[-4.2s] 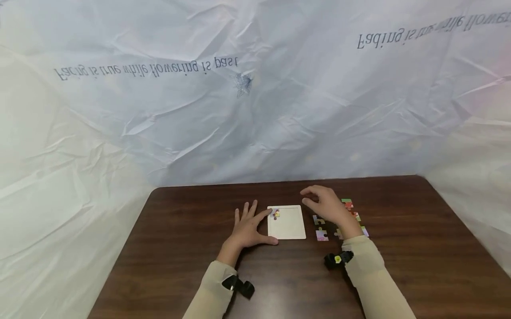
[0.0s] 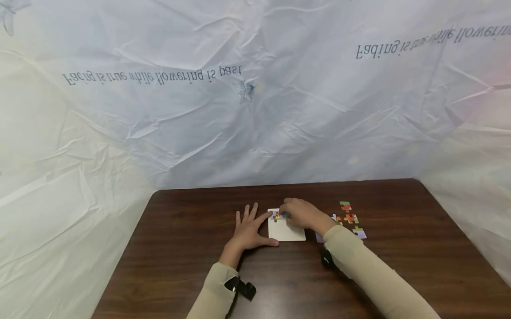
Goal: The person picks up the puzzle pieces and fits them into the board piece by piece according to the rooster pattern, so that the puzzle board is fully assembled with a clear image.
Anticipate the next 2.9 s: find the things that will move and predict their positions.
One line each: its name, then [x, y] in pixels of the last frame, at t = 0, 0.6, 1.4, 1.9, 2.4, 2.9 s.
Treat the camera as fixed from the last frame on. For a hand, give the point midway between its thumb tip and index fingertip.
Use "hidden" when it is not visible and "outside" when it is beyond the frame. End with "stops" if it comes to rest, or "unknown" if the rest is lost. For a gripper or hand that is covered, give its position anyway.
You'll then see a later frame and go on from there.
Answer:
right hand: [285, 219] [285, 219] [283, 216] [293, 211] [330, 206] [349, 211]

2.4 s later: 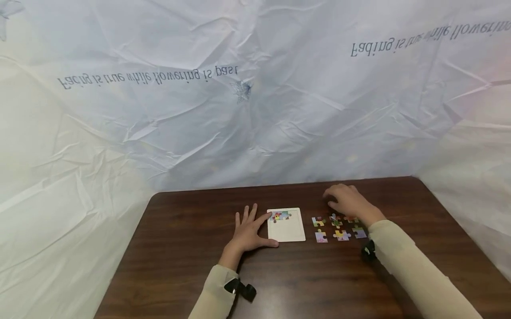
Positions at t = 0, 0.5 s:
right hand: [328, 202] [347, 206]

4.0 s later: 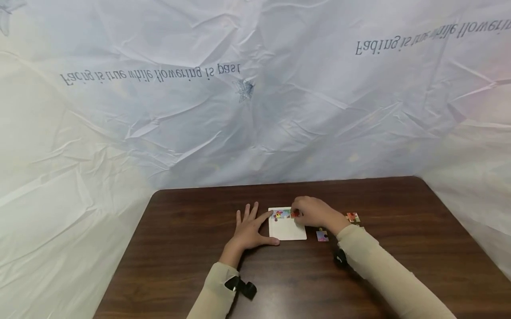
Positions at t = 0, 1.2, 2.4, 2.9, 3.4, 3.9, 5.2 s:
orange and red edge puzzle piece: [353, 217] [353, 217] [353, 217] [350, 214] [351, 214] [347, 206] [324, 202]
right hand: [295, 218] [291, 215] [358, 214] [357, 220] [357, 219] [353, 212] [329, 205]

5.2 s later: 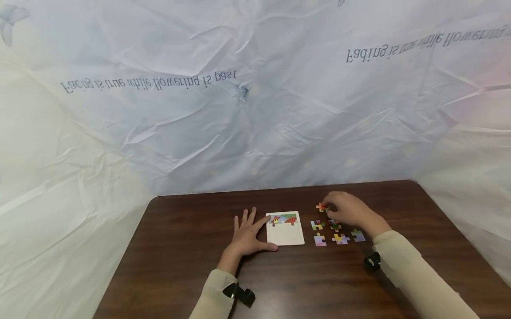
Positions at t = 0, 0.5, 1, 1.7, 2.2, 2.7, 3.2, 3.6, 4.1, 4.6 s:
orange and red edge puzzle piece: [323, 208] [311, 209] [302, 215] [292, 223] [292, 226] [292, 228] [293, 228] [294, 231] [293, 227] [293, 227]
right hand: [327, 211] [316, 214] [304, 220] [295, 228] [295, 231] [293, 230] [294, 230] [297, 232] [324, 222] [339, 230]

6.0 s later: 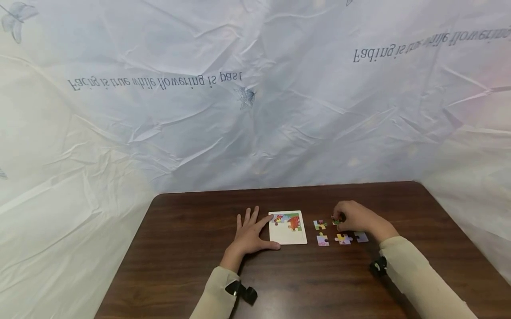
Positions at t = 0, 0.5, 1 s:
green multicolored interior puzzle piece: [338, 221] [330, 217] [320, 215]
right hand: [339, 227] [329, 220] [319, 218]

